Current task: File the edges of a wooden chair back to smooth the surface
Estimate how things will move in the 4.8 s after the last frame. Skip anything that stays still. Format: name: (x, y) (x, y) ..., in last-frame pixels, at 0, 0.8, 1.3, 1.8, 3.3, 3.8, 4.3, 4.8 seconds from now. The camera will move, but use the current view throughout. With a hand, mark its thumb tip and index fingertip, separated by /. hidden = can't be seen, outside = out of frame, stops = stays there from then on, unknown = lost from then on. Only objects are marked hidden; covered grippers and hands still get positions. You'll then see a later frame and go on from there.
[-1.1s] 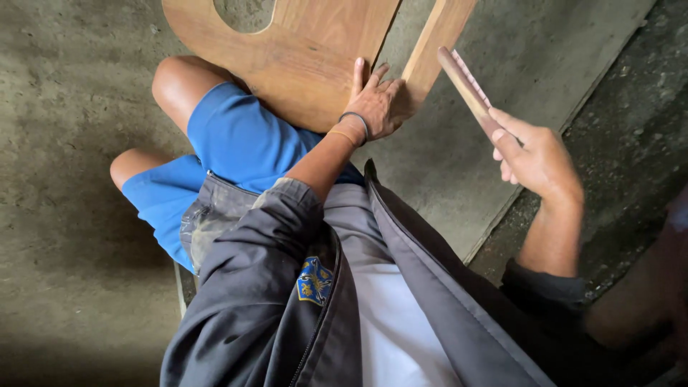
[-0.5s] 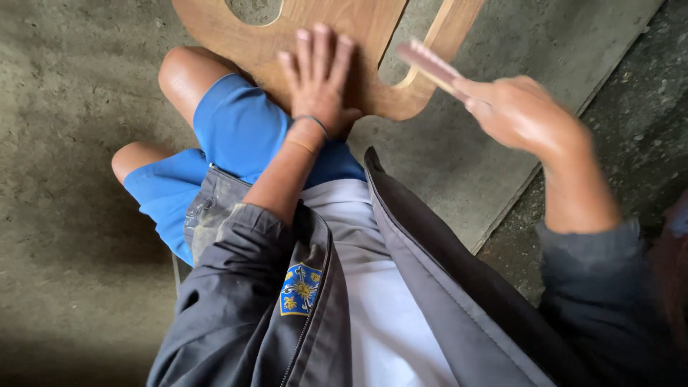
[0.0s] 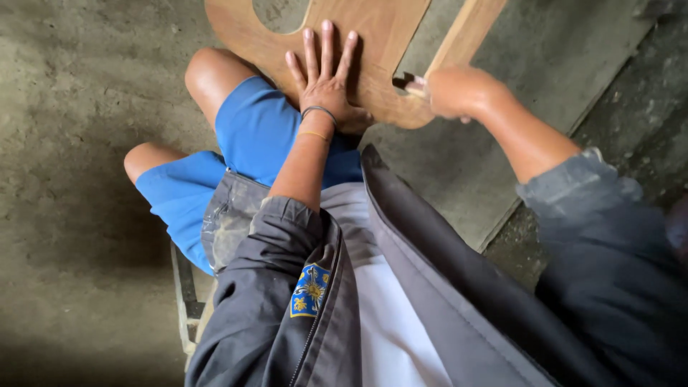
wooden sanding stick file: (415, 85) (408, 81) (403, 80) (407, 87) (402, 86) (399, 81) (405, 86) (401, 80)
right hand: (443, 100)/(424, 95) (432, 102)/(431, 95) (423, 89)/(426, 88) (430, 103)/(431, 103) (430, 96)/(436, 109) (416, 89)/(422, 103) (432, 92)/(409, 92) (421, 86)/(426, 98)

